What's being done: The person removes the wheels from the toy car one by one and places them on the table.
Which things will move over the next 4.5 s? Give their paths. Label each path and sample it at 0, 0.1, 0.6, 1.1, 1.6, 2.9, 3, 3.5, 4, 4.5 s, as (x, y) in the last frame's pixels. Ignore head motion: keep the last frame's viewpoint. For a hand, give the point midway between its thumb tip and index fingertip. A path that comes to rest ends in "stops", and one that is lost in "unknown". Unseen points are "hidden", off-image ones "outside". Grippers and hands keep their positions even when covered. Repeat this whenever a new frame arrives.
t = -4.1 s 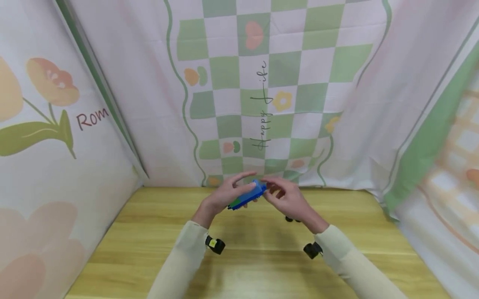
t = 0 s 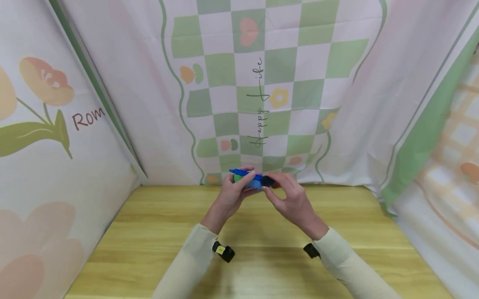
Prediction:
black toy wheel: (267, 181) (267, 182) (264, 182) (264, 183) (263, 183) (261, 183) stops
right hand: (276, 182) (276, 182) (271, 183) (268, 183) (270, 182) (269, 182) (269, 183) (265, 183) stops

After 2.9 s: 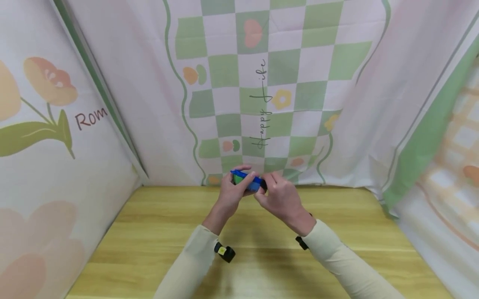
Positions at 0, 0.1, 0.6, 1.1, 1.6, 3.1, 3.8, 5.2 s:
black toy wheel: (263, 184) (264, 184) (262, 184) (263, 186) (261, 186) hidden hidden (319, 203)
left hand: (263, 170) (263, 170) (258, 173) (259, 175) (257, 174) (258, 177) (253, 178) (252, 179)
right hand: (272, 183) (272, 184) (268, 184) (265, 185) (266, 184) (267, 184) (266, 184) (324, 205)

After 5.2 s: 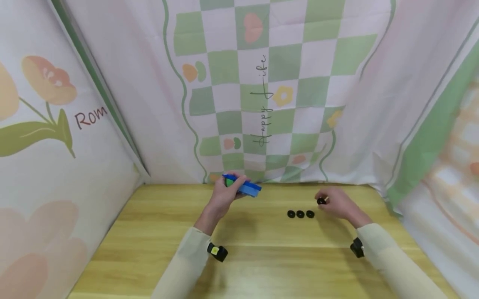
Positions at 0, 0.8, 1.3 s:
black toy wheel: (321, 201) (320, 214) (320, 215)
left hand: (253, 177) (250, 182) (256, 191)
right hand: (327, 203) (327, 214) (329, 212)

